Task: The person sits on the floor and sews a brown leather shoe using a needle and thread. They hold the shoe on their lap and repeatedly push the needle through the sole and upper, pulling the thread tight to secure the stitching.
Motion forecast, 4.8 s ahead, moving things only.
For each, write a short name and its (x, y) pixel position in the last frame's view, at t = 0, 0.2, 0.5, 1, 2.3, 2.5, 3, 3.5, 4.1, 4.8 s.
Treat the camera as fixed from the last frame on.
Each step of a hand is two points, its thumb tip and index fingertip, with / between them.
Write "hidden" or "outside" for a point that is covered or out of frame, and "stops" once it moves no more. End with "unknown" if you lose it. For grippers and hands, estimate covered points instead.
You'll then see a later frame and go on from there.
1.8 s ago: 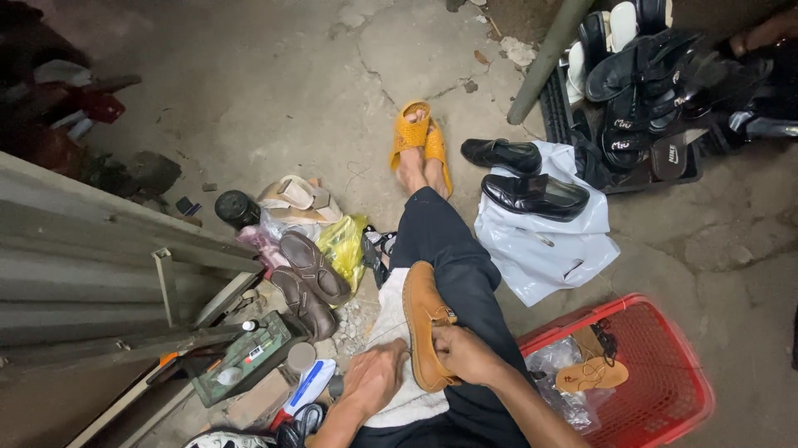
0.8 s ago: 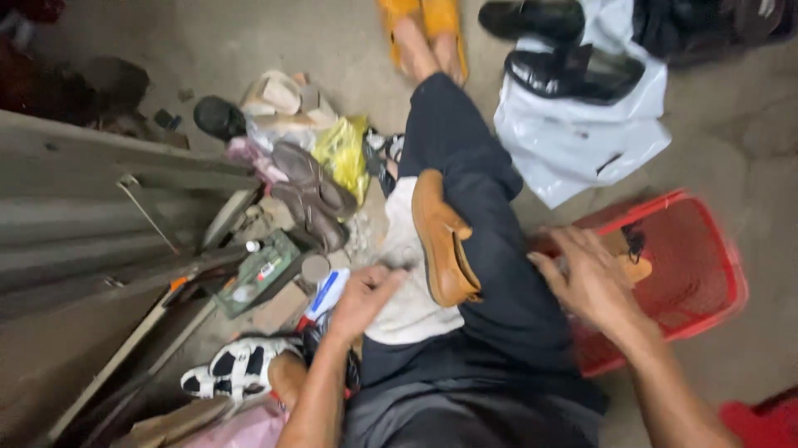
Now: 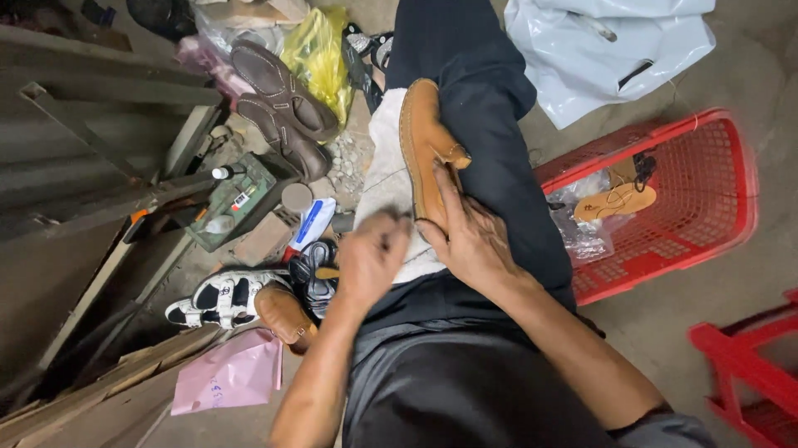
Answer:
tan leather shoe: (430, 152) (432, 154) (447, 158) (452, 154) (433, 161) (433, 161) (433, 161) (434, 152) (440, 159) (434, 154)
wooden-handled stitching awl: hidden (399, 259) (393, 227) (399, 221) hidden hidden hidden (370, 256) (381, 242) (383, 230)
dark sewing thread: (385, 197) (387, 194) (401, 175) hidden hidden hidden hidden (381, 212) stops
left hand: (411, 221)/(402, 246) (418, 236)/(403, 262) (416, 209)/(408, 213) (423, 213)/(429, 208) (408, 211)/(416, 208) (408, 209)/(415, 215) (409, 207)/(406, 228) (386, 247)/(397, 217) (396, 242)/(411, 225) (387, 240)/(417, 226)
right hand: (417, 219)/(434, 157) (430, 225)/(444, 161) (467, 206)/(482, 156) (468, 191)/(487, 142) (590, 128)/(582, 151) (592, 151)/(587, 175) (601, 186)/(608, 220) (427, 232)/(446, 217) (438, 231)/(438, 223) (432, 231)/(436, 232)

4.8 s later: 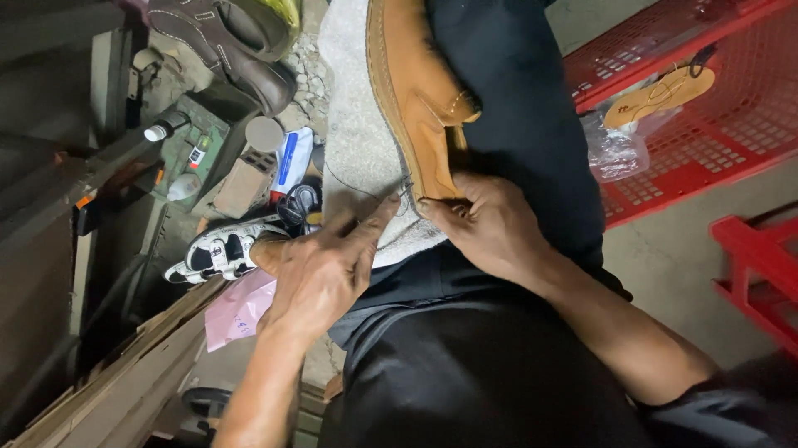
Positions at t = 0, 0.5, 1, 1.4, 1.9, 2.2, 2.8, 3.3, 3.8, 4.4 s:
tan leather shoe: (416, 95) (411, 83) (414, 105) (414, 105) (407, 98) (404, 97) (403, 109) (416, 113) (402, 113) (433, 117)
wooden-handled stitching awl: (359, 224) hidden hidden hidden hidden hidden hidden (309, 214) (329, 233) (376, 228)
dark sewing thread: (355, 187) (367, 195) (381, 206) hidden hidden hidden (364, 191) (380, 164) (370, 186) (397, 162)
left hand: (366, 236)/(401, 212) (402, 208)/(412, 175) (354, 204)/(372, 179) (364, 198)/(376, 187) (380, 182)/(378, 185) (388, 182)/(375, 195) (342, 227)/(303, 244) (348, 199)/(341, 200) (361, 208)/(352, 239) (392, 219)/(380, 198)
right hand: (423, 205)/(428, 199) (421, 196)/(429, 198) (638, 137)/(649, 126) (484, 208)/(481, 207) (427, 164)/(414, 160) (430, 171)/(414, 168) (441, 173)/(426, 151) (489, 176)/(500, 117) (409, 200)/(419, 120) (477, 175)/(492, 103)

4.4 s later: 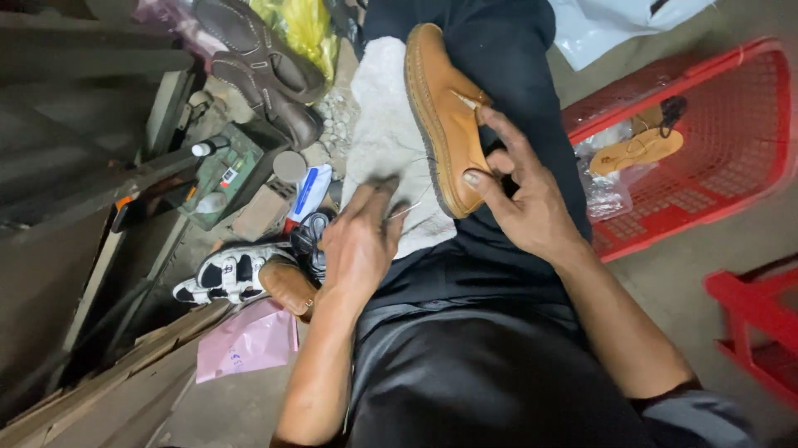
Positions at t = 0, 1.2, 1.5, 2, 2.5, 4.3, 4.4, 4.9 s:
wooden-handled stitching awl: (391, 217) (398, 186) (392, 191) (383, 200) hidden hidden hidden (372, 216)
dark sewing thread: (414, 159) (412, 166) (411, 168) (403, 166) (368, 180) hidden hidden (380, 145)
left hand: (407, 208)/(397, 190) (423, 172)/(429, 159) (198, 270)/(207, 264) (409, 185)/(392, 133) (410, 194)/(424, 181) unknown
right hand: (481, 174)/(493, 113) (520, 160)/(539, 171) (618, 126)/(649, 144) (632, 109)/(597, 161) (680, 122)/(667, 151) (489, 190)/(492, 167) (475, 209)/(487, 168) (430, 211)/(438, 184)

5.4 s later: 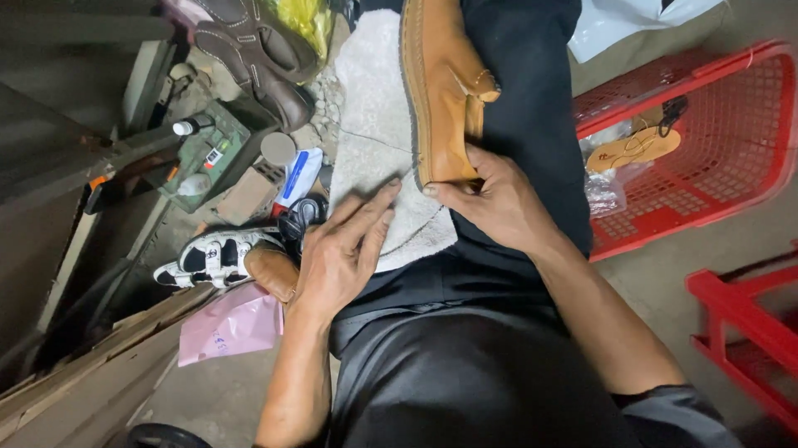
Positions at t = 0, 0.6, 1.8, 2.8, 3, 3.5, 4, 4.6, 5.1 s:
tan leather shoe: (444, 92) (446, 98) (429, 84) (420, 90) (418, 91) (417, 97) (413, 101) (401, 92) (401, 92)
wooden-handled stitching awl: (364, 224) (371, 209) hidden hidden hidden (386, 183) (338, 205) (313, 208) (338, 203)
dark sewing thread: (374, 141) (374, 141) (384, 140) (373, 135) (372, 133) (370, 131) (380, 183) (374, 173) (363, 189)
left hand: (391, 214)/(404, 186) (378, 213)/(398, 189) (376, 185)/(389, 170) (388, 181)/(390, 180) (391, 176)/(388, 180) (400, 186)/(381, 190) (377, 210)/(335, 219) (338, 198)/(334, 214) (350, 201)/(353, 211)
right hand: (429, 189)/(431, 162) (421, 185)/(425, 172) (547, 149)/(549, 146) (437, 153)/(425, 151) (433, 158)/(421, 155) (441, 165)/(435, 166) (467, 162)/(457, 146) (482, 151)/(476, 140) (376, 185)/(369, 180)

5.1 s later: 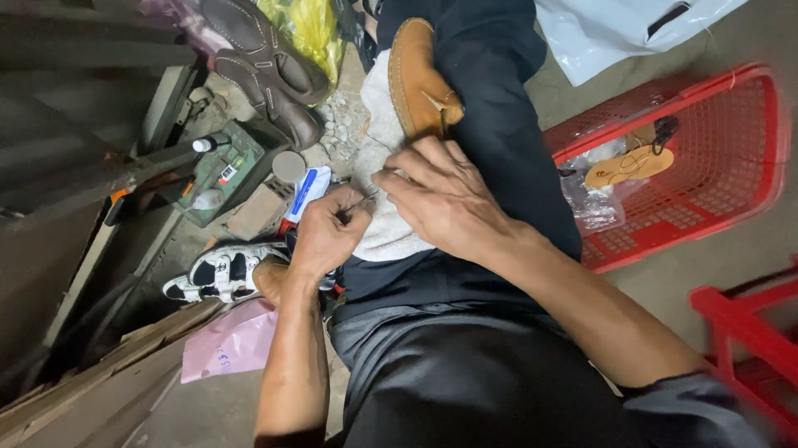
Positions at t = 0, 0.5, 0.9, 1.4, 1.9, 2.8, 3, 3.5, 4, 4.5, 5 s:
tan leather shoe: (420, 90) (420, 90) (420, 90) (422, 107) (433, 110) stops
wooden-handled stitching awl: (349, 210) (361, 212) (360, 207) (351, 216) (343, 224) hidden hidden hidden (378, 201) hidden hidden
dark sewing thread: (374, 194) (388, 194) (401, 192) (394, 168) (389, 151) (396, 138) (389, 153) (374, 183) (395, 151) (364, 192) (372, 188)
left hand: (360, 208)/(363, 218) (388, 207)/(379, 217) (402, 208)/(381, 169) (381, 229)/(382, 259) (357, 213)/(344, 227) (392, 181)/(396, 179) (411, 159)/(411, 150) (189, 254)/(198, 270) (393, 187)/(385, 140) (398, 218)/(421, 187) (399, 211)/(421, 190)
right hand: (388, 188)/(381, 184) (399, 180)/(400, 184) (408, 178)/(409, 179) (419, 202)/(429, 135) (475, 171)/(481, 162) (643, 116)/(643, 145) (635, 126)/(637, 154) (479, 183)/(476, 165) (539, 156)/(526, 174) (693, 104)/(689, 130) (670, 149)/(668, 170)

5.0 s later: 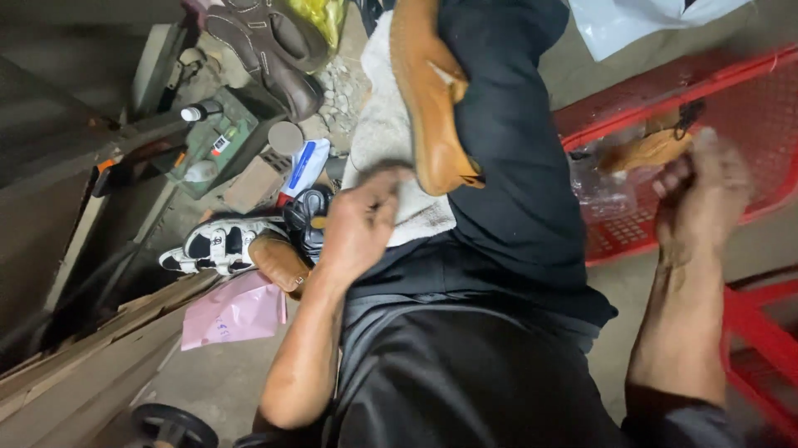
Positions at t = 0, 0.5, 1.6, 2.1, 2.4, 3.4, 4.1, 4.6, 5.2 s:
tan leather shoe: (431, 95) (444, 103) (441, 99) (427, 101) (429, 90) (431, 74) (419, 62) (423, 68) (420, 69)
wooden-handled stitching awl: hidden hidden (373, 197) hidden hidden (343, 202) stops
left hand: (390, 196)/(415, 174) (352, 216)/(359, 183) (372, 212)/(394, 195) (371, 215)/(402, 194) (396, 218)/(409, 192) (167, 175)/(124, 211) (160, 162)/(128, 200) (162, 168)/(136, 198) (186, 183)/(143, 208)
right hand: (692, 135)/(688, 159) (422, 199)/(453, 144) (418, 190)/(422, 176) (414, 190)/(418, 184) (418, 188)/(428, 182) (430, 195)/(457, 198) (415, 199)/(441, 199) (420, 199)/(443, 196) (423, 193)/(445, 182)

